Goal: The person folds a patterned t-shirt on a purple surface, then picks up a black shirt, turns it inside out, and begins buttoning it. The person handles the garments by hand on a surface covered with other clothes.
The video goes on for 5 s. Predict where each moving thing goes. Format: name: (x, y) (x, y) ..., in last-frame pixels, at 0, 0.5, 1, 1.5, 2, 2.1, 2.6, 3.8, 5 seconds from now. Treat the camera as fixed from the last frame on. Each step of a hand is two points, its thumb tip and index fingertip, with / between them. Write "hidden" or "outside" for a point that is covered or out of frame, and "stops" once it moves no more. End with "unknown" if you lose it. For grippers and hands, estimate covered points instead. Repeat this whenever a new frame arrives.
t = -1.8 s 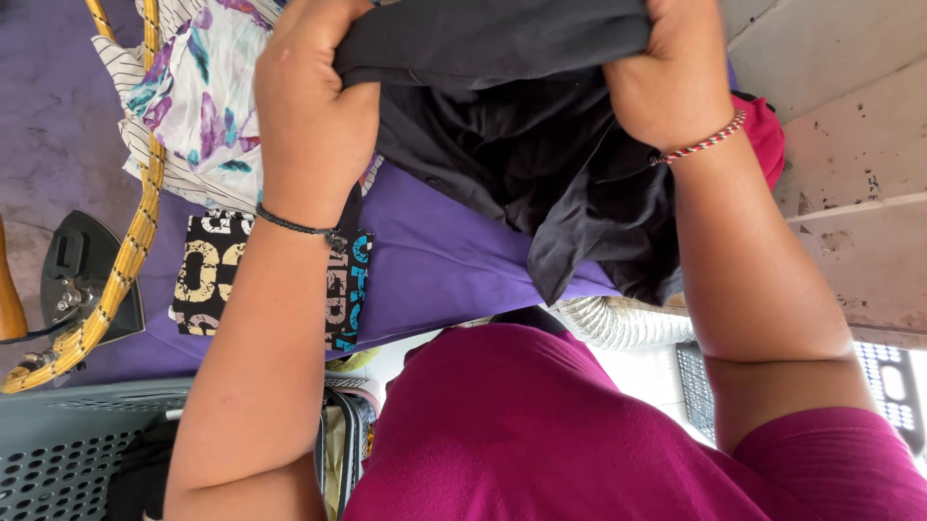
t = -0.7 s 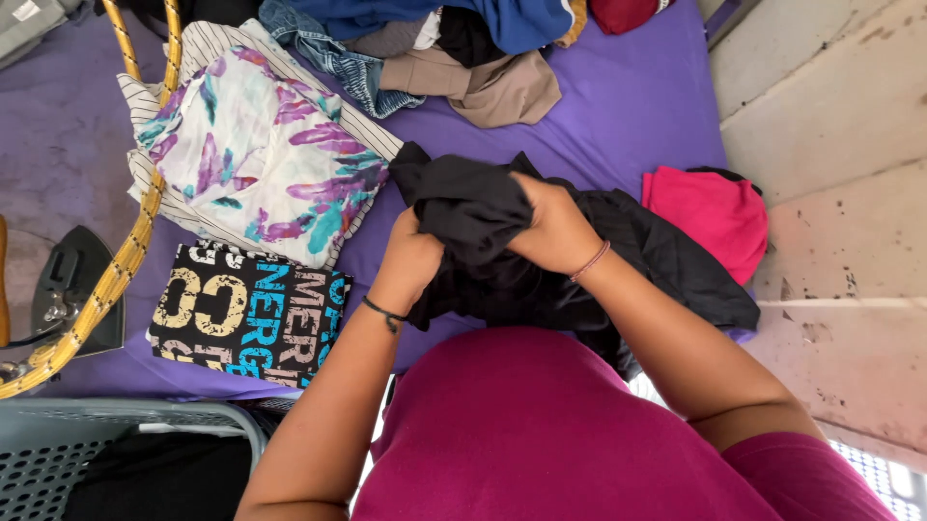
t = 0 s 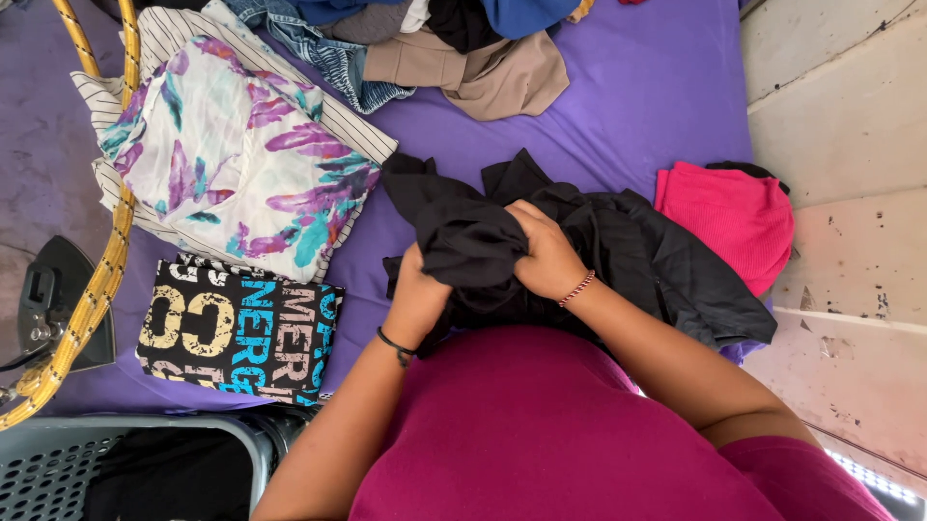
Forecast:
black button-up shirt: (579, 249) (590, 255) (587, 257) (587, 252) (597, 251) (590, 251) (531, 253) (503, 289) (509, 291)
left hand: (489, 259)/(470, 226) (483, 271)/(475, 253) (489, 273)/(474, 234) (468, 256)/(456, 231) (449, 267)/(458, 254) (444, 258)/(450, 236) (418, 247)/(412, 224) (440, 282)/(446, 250) (454, 232)/(465, 224)
right hand: (488, 253)/(484, 224) (499, 264)/(493, 241) (486, 264)/(484, 235) (481, 271)/(480, 228) (488, 258)/(479, 214) (484, 249)/(488, 193) (582, 127)/(588, 129) (589, 222)/(575, 217) (554, 304)/(556, 306)

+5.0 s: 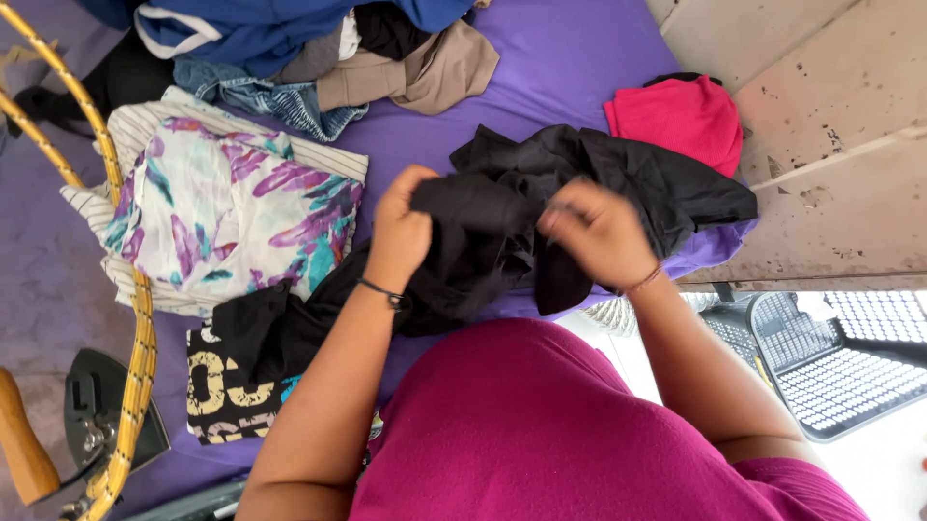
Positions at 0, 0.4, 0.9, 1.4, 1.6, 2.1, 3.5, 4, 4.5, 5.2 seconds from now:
black button-up shirt: (507, 224) (578, 175) (481, 209) (465, 139) (472, 176) (485, 168) stops
left hand: (441, 193)/(449, 181) (472, 217)/(474, 199) (428, 209)/(431, 198) (422, 235)/(426, 221) (410, 251)/(414, 255) (442, 244)/(448, 240) (438, 228)/(438, 229) (442, 230)/(439, 214) (439, 218)/(436, 205) (442, 236)/(448, 221)
right hand: (549, 218)/(551, 219) (474, 205)/(479, 159) (499, 219)/(496, 195) (429, 210)/(411, 171) (480, 260)/(474, 240) (488, 275)/(482, 241) (472, 255)/(472, 230) (468, 260)/(474, 226) (464, 256)/(469, 211) (477, 237)/(476, 201)

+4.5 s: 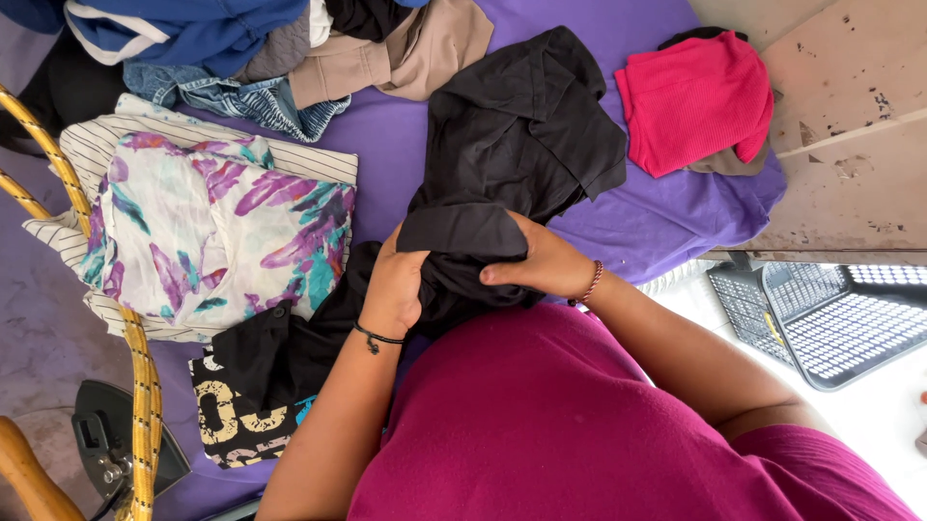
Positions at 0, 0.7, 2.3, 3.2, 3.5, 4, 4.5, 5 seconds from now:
black button-up shirt: (492, 174) (494, 175) (453, 164) (443, 187) (461, 156) (470, 173) (448, 175) (440, 231)
navy blue sock-like cloth: hidden hidden hidden hidden hidden hidden (490, 172) (585, 149)
left hand: (447, 235)/(442, 218) (453, 255)/(457, 235) (420, 217)/(388, 194) (283, 236)/(291, 206) (454, 215)/(448, 174) (437, 151)/(419, 152) (452, 242)/(458, 233) (360, 313)/(349, 315)
right hand: (478, 274)/(479, 220) (489, 249)/(486, 209) unknown

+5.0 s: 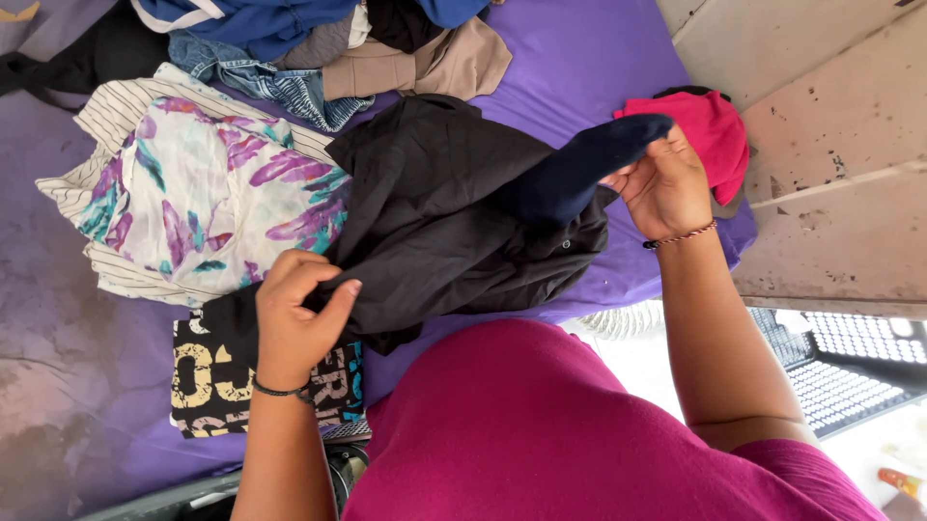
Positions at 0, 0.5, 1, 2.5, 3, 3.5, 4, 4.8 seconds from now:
black button-up shirt: (442, 217) (464, 221) (463, 224) (599, 229) (554, 204) (579, 207) (569, 200) (580, 301)
navy blue sock-like cloth: (579, 166) (751, 38) (501, 48) stops
left hand: (356, 283)/(346, 282) (395, 313)/(389, 311) (398, 326)/(398, 324) (440, 269)/(431, 252) (498, 277)/(475, 265) (480, 275)/(445, 241) (431, 213)/(439, 188) (314, 339)/(275, 250)
right hand: (650, 133)/(641, 139) outside (530, 219)/(514, 164) (784, 115)/(785, 96) (542, 345)/(509, 262) (687, 176)/(669, 142) (599, 258)/(586, 248) outside

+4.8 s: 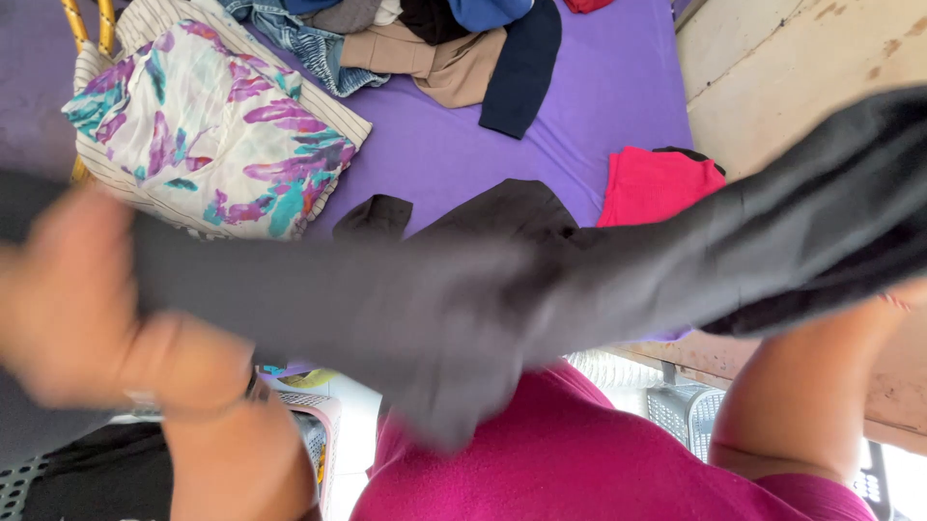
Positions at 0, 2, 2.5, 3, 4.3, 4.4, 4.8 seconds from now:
black button-up shirt: (485, 297) (457, 239) (470, 165) (469, 206) (473, 216) stops
left hand: (184, 234)/(174, 141) (7, 196)/(28, 197) (474, 241)/(464, 203) (430, 289)/(435, 296) (465, 183)/(460, 177) (468, 182)/(462, 176) (466, 192)/(464, 186)
right hand: (872, 101)/(887, 53) (826, 132)/(832, 124) (517, 219)/(510, 175) (540, 256)/(541, 259) (486, 185)/(486, 178) (485, 186)/(485, 179) (483, 191)/(483, 186)

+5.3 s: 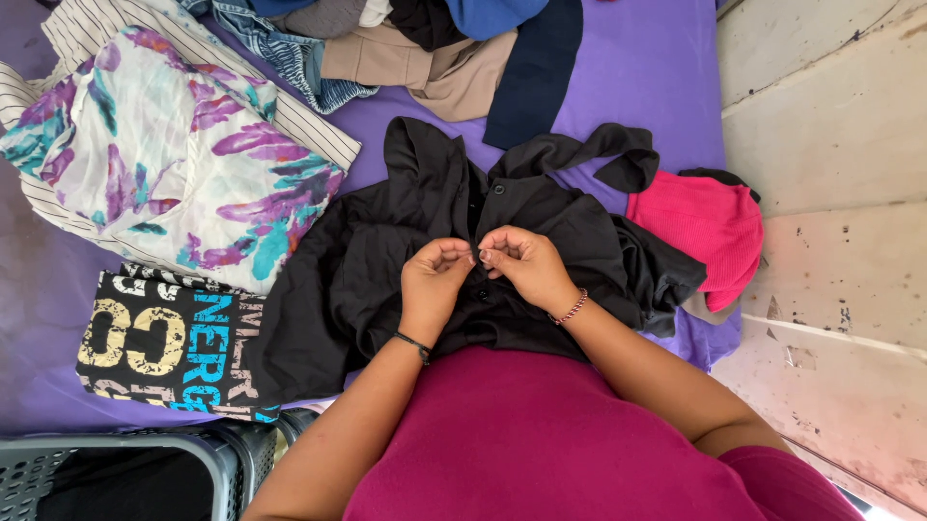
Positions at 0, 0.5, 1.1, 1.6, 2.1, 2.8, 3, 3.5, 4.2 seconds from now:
black button-up shirt: (478, 278) (477, 283) (483, 266) (476, 257) (479, 259) (473, 251) stops
left hand: (473, 259)/(470, 245) (472, 261)/(472, 258) (483, 205)/(471, 211) (446, 197)/(434, 196) (465, 204)/(449, 201) (444, 185)/(444, 183) (453, 190)/(456, 184) (455, 195)/(457, 187) (468, 207)/(458, 201)
right hand: (483, 254)/(479, 249) (485, 254)/(485, 257) (503, 192)/(505, 189) (500, 204)/(507, 199) (504, 199)/(506, 193) (478, 182)/(478, 174) (474, 188)/(472, 180) (476, 189)/(474, 182) (469, 199)/(466, 195)

